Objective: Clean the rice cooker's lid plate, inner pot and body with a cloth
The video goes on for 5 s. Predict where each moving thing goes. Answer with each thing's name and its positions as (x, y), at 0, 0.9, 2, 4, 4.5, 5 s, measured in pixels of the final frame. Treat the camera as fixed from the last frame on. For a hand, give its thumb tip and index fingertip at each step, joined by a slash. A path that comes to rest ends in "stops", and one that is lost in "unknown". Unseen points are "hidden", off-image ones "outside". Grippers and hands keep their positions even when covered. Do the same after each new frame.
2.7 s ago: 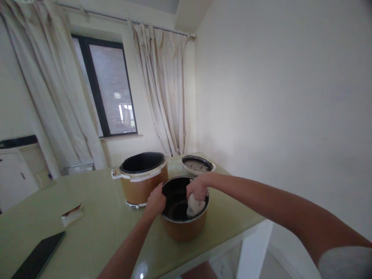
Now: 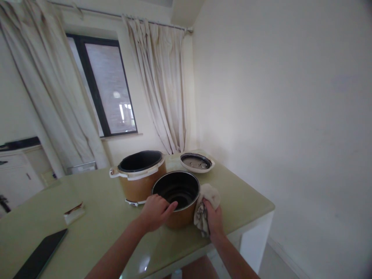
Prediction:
off-white cleaning cloth: (206, 205) (201, 220) hidden (203, 221) (194, 226) (209, 195)
left hand: (177, 203)/(167, 214) (188, 190)/(183, 199) (190, 193)/(187, 198) (199, 194)/(195, 204) (178, 200)/(176, 204) (195, 204)/(190, 213)
right hand: (204, 197)/(205, 194) (197, 219)/(204, 210) unknown

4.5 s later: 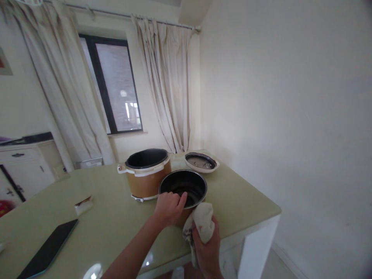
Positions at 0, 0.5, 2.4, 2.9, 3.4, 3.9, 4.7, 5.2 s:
off-white cleaning cloth: (199, 225) (213, 195) hidden (213, 198) (203, 217) (214, 197) (186, 227) (188, 216)
left hand: (183, 198)/(180, 202) (200, 203)/(195, 211) (192, 198)/(185, 206) (200, 199)/(196, 205) (192, 193)/(190, 194) (201, 198)/(195, 206) (193, 241)/(177, 213) (202, 224)/(209, 216)
right hand: (196, 222)/(207, 212) (209, 186)/(208, 185) unknown

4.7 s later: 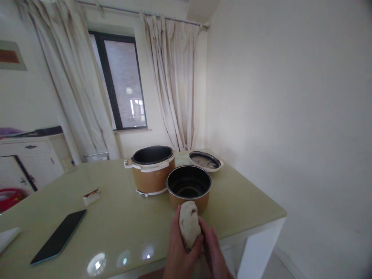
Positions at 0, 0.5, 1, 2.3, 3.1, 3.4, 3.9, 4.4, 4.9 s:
off-white cleaning cloth: (189, 223) (192, 212) (192, 217) (173, 203) (165, 195) (164, 194) (165, 194) (167, 203) (161, 194)
inner pot with black lining: (189, 188) (190, 187) (190, 186) (192, 187) (193, 190) (193, 192) (194, 190) (192, 190) (189, 196)
left hand: (196, 237)/(181, 209) (206, 221)/(213, 214) (183, 219)/(197, 208) (167, 214)/(170, 197) (162, 204)/(162, 190) (162, 202)/(161, 189) (165, 201)/(160, 190) (171, 204)/(164, 196) (164, 190)/(161, 185)
right hand: (208, 228)/(194, 217) (193, 191)/(196, 197) (188, 195)/(196, 199) (188, 194)/(196, 199) (191, 200)/(201, 204) (192, 202)/(203, 206) (188, 206)/(196, 202) (174, 198)/(179, 200) (182, 212)/(189, 211)

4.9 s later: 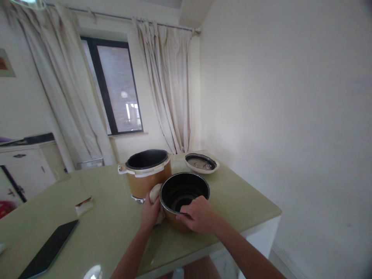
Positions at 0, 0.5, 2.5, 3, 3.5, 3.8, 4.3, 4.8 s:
off-white cleaning cloth: (156, 198) (158, 216) (151, 205) (155, 218) (156, 215) (160, 220) (162, 212) (166, 215)
inner pot with black lining: (185, 200) (185, 199) (182, 211) (184, 202) (190, 201) (188, 202) (189, 198) (193, 196)
left hand: (160, 195)/(157, 190) (162, 211)/(158, 207) (153, 199)/(152, 195) (157, 214)/(153, 210) (161, 220)/(158, 219) (160, 211)/(156, 206) (165, 208)/(160, 200) (168, 212)/(162, 202)
right hand: (178, 216)/(185, 215) (177, 216)/(185, 214) (179, 237)/(192, 233) (164, 217)/(175, 220) (151, 218)/(159, 196) (195, 211)/(194, 196) (186, 201)/(195, 210) (174, 206)/(178, 197)

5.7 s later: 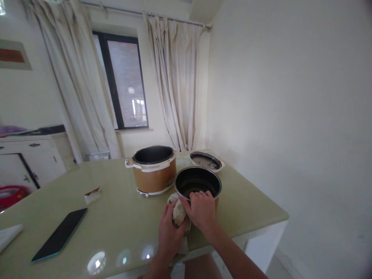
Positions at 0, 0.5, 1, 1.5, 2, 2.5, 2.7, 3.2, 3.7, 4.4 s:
off-white cleaning cloth: (178, 215) (172, 209) (169, 212) (170, 213) (172, 209) (172, 208) (170, 207) (180, 217) (184, 213) (184, 211)
inner pot with black lining: (198, 191) (197, 191) (192, 195) (191, 191) (193, 193) (194, 188) (194, 188) (201, 191) (220, 189) (224, 184)
left hand: (181, 216)/(178, 201) (170, 201)/(164, 190) (172, 211)/(167, 199) (170, 210)/(162, 200) (174, 205)/(169, 194) (174, 207)/(169, 196) (169, 202)/(164, 193) (183, 220)/(183, 205) (181, 217)/(181, 199) (180, 215)/(180, 199)
right hand: (182, 195)/(191, 201) (208, 188)/(210, 193) (190, 194)/(196, 207) (198, 192)/(196, 187) (191, 193)/(197, 204) (178, 199)/(182, 189) (196, 185)/(197, 183) (184, 195)/(189, 201) (204, 189)/(205, 192) (214, 183)/(214, 185)

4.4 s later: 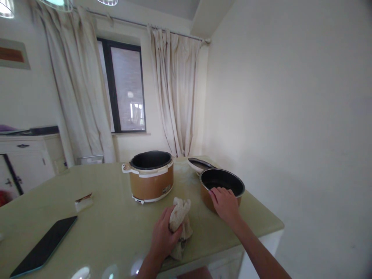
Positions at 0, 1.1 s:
left hand: (177, 224)/(177, 206) (160, 177)/(151, 177)
right hand: (212, 190)/(212, 192) (188, 210)/(193, 196)

